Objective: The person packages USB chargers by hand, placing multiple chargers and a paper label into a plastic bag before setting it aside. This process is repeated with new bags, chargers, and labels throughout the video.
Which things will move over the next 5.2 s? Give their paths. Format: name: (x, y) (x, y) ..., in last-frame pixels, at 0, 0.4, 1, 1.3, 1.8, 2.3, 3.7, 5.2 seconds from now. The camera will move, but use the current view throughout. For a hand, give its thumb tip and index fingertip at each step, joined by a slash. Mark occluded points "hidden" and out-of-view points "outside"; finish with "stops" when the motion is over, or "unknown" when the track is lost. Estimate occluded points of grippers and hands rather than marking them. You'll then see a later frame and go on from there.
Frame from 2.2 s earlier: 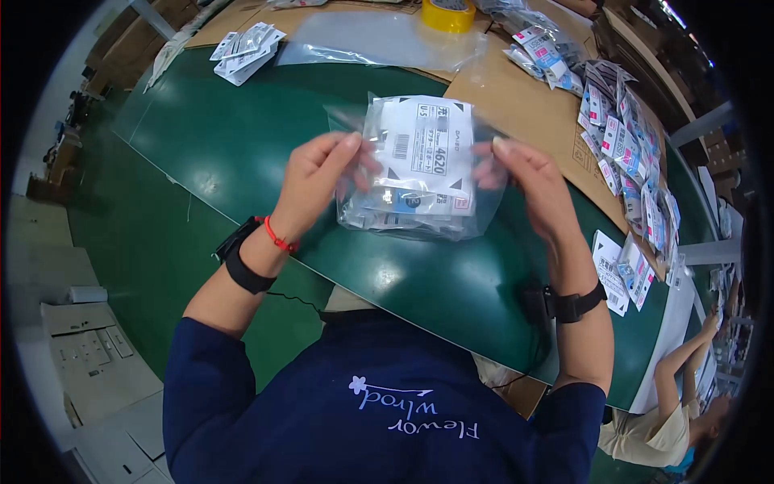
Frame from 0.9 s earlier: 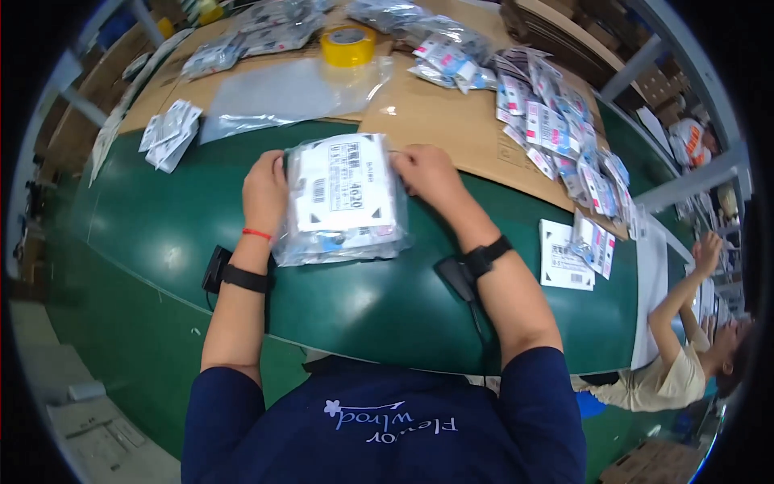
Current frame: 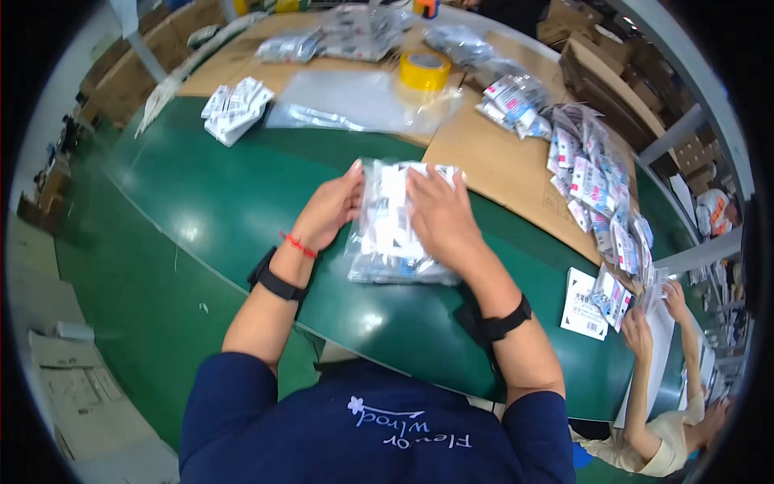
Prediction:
filled plastic bag with white label: (405, 223) (391, 223) (426, 31) (439, 33) stops
clear plastic bag: hidden hidden hidden hidden (360, 112) (362, 114) (405, 245) (419, 235)
left hand: (365, 169)/(379, 179) (373, 179)/(381, 175) (431, 28)/(410, 30) (401, 75)/(387, 64) (402, 88)/(395, 89) (418, 97)/(413, 98) (386, 236)/(379, 206) (452, 295)/(472, 266)
right hand: (420, 206)/(414, 178) (495, 192)/(490, 176) (479, 213)/(471, 200) (475, 217)/(466, 205) (473, 218)/(464, 204) (474, 216)/(464, 206) (496, 300)/(510, 263) (545, 164)/(564, 162)

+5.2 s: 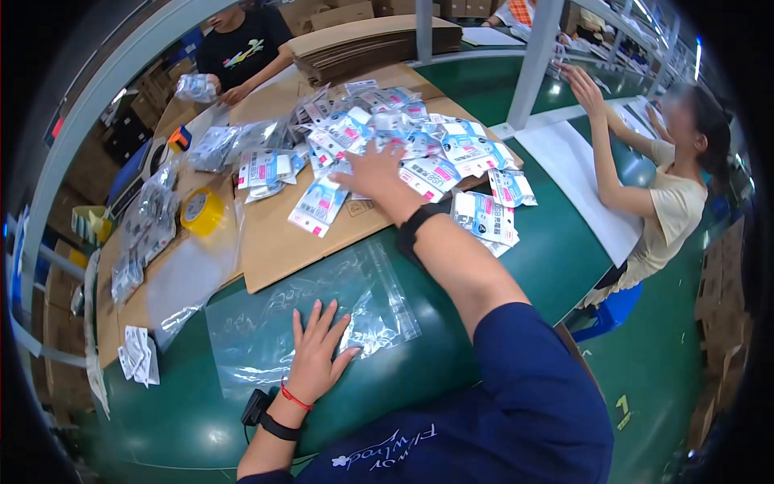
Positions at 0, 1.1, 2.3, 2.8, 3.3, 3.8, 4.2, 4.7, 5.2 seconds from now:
stack of USB charger packets: hidden hidden (390, 284) (325, 295) (343, 294) (361, 288) (345, 340) (321, 326) (320, 318)
pile of USB charger packets: (393, 143) (365, 151) stops
left hand: (356, 352)/(347, 319) (376, 359)/(372, 326) (364, 310)/(370, 285) (310, 302)/(325, 289) (324, 315)/(336, 291) (348, 319)/(339, 289) (321, 320)/(333, 295) (304, 318)/(291, 297) (302, 318)/(283, 288)
right hand: (333, 177)/(350, 152) (412, 116)/(427, 112) (399, 276)/(389, 259) (416, 264)/(412, 232) (367, 317)/(332, 294) (370, 296)/(356, 268) (376, 360)/(343, 359) (301, 263)/(293, 246) (322, 222)/(294, 218)

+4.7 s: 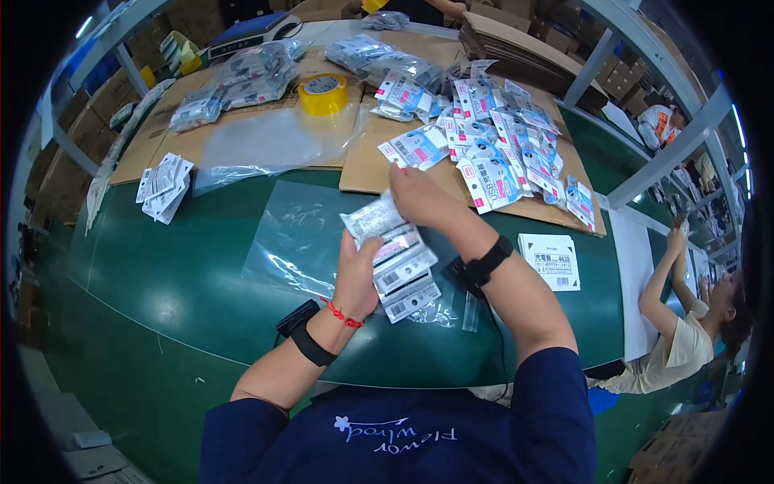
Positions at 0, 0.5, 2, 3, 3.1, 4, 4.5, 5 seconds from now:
clear plastic bag: (357, 252) (357, 252) (357, 252) (357, 252) (375, 257) (394, 266) (392, 277) (391, 283)
stack of USB charger packets: (391, 254) (390, 245) (434, 272) (489, 310) (484, 307) (414, 280) (361, 276) (327, 262)
left hand: (382, 238)/(377, 212) (389, 236)/(378, 199) (419, 239)/(414, 209) (456, 276)/(451, 273) (458, 279)/(454, 277) (490, 376)/(492, 368) (489, 394)/(495, 384) (436, 313)/(434, 267)
right hand: (397, 191)/(395, 171) (438, 169)/(412, 149) (441, 274)/(428, 244) (477, 294)/(468, 283) (474, 294)/(464, 283) (423, 268)/(412, 263) (386, 279)/(391, 251) (372, 256)/(373, 230)

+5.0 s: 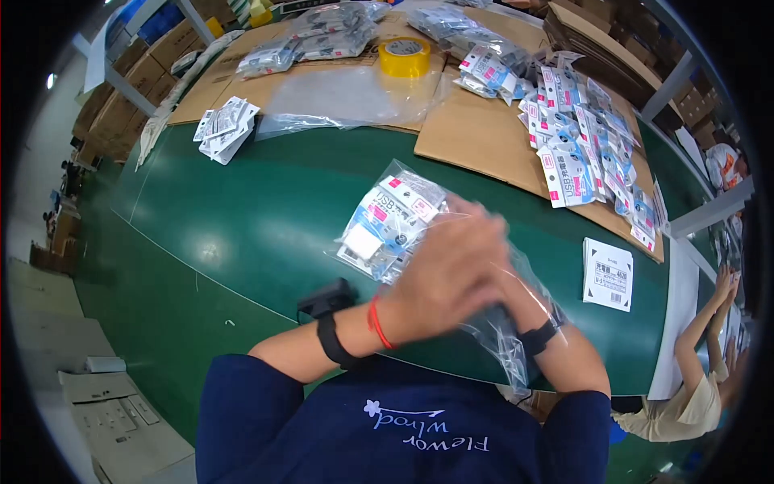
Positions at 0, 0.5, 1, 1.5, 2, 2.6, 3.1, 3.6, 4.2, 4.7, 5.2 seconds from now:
clear plastic bag: (447, 260) (445, 249) (472, 261) stops
stack of USB charger packets: (389, 225) (369, 210) (379, 218) stops
stack of USB charger packets: hidden hidden (579, 179) (435, 167) (449, 183) (494, 230) (527, 245) (535, 261) (532, 263) (524, 259) (613, 275)
left hand: (492, 300)/(501, 252) (435, 239)/(418, 189) (490, 301)/(502, 251) (438, 196)/(438, 176) (445, 204)/(448, 186) (473, 230)/(472, 225) (490, 238)/(488, 224) (516, 251)/(514, 229) (518, 255)/(516, 227) (513, 253)/(508, 227) (534, 288)/(528, 280)
right hand: (435, 228)/(439, 202) (487, 269)/(475, 248) (568, 221)/(570, 196) (536, 183)/(551, 148) (523, 178)/(511, 146) (534, 196)/(536, 164) (550, 242)/(547, 210) (545, 261)/(558, 214) (545, 245)/(546, 214) (547, 247)/(546, 220) (623, 265)/(619, 254)

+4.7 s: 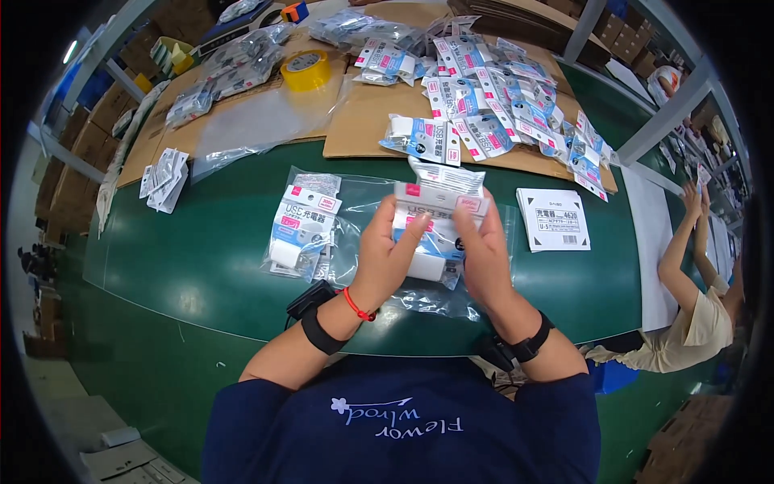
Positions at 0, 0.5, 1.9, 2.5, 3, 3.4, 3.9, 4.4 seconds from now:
clear plastic bag: (387, 240) (387, 240) (367, 249) (359, 244) (379, 239) (385, 238) (386, 240) (377, 241)
stack of USB charger packets: (435, 224) (550, 214) (328, 239) (294, 224) (300, 217) (310, 210) (299, 203) (290, 202)
left hand: (430, 222)/(421, 199) (469, 251)/(461, 245) (504, 339)/(509, 317) (500, 346)/(507, 320) (297, 180)/(304, 176) (315, 180)/(306, 171) (365, 203)/(357, 168) (392, 237)/(379, 187)
right hand: (461, 205)/(458, 180) (564, 201)/(559, 193) (379, 222)/(380, 220) (354, 213)/(349, 219) (365, 202)/(351, 206) (357, 200)/(355, 209) (356, 214)/(352, 217) (498, 208)/(497, 209)

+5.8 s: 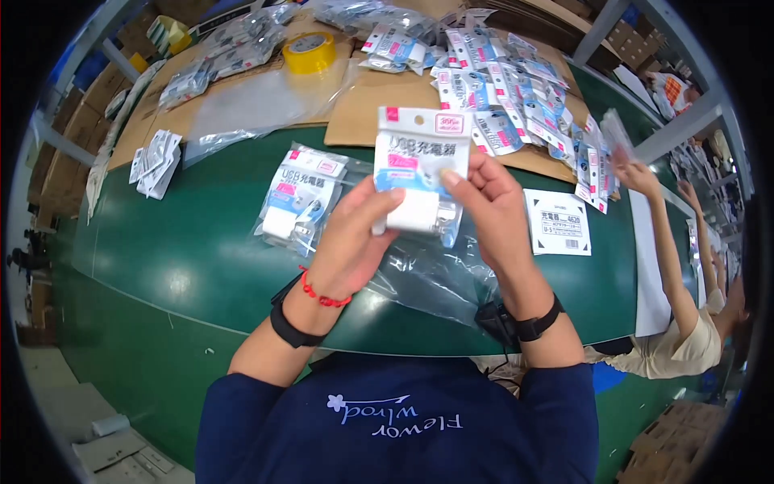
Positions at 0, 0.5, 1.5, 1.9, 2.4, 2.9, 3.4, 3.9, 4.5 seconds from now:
stack of USB charger packets: (421, 173) (365, 191) (402, 163) (420, 174) (401, 185) (320, 217) (323, 229) (324, 219) (380, 199)
left hand: (398, 188)/(409, 173) (344, 195)/(364, 182) (370, 173)/(389, 155) (401, 185)/(416, 159) (370, 198)/(359, 155) (294, 206)/(306, 172) (291, 221)/(296, 181) (289, 207)/(301, 173) (365, 174)/(357, 135)
right hand: (444, 182)/(443, 159) (442, 155)/(446, 123) (484, 105)/(455, 111) (469, 131)/(446, 124) (427, 208)/(421, 166) (445, 195)/(433, 158) (480, 139)/(468, 109) (486, 160)/(472, 125) (404, 271)/(380, 236)

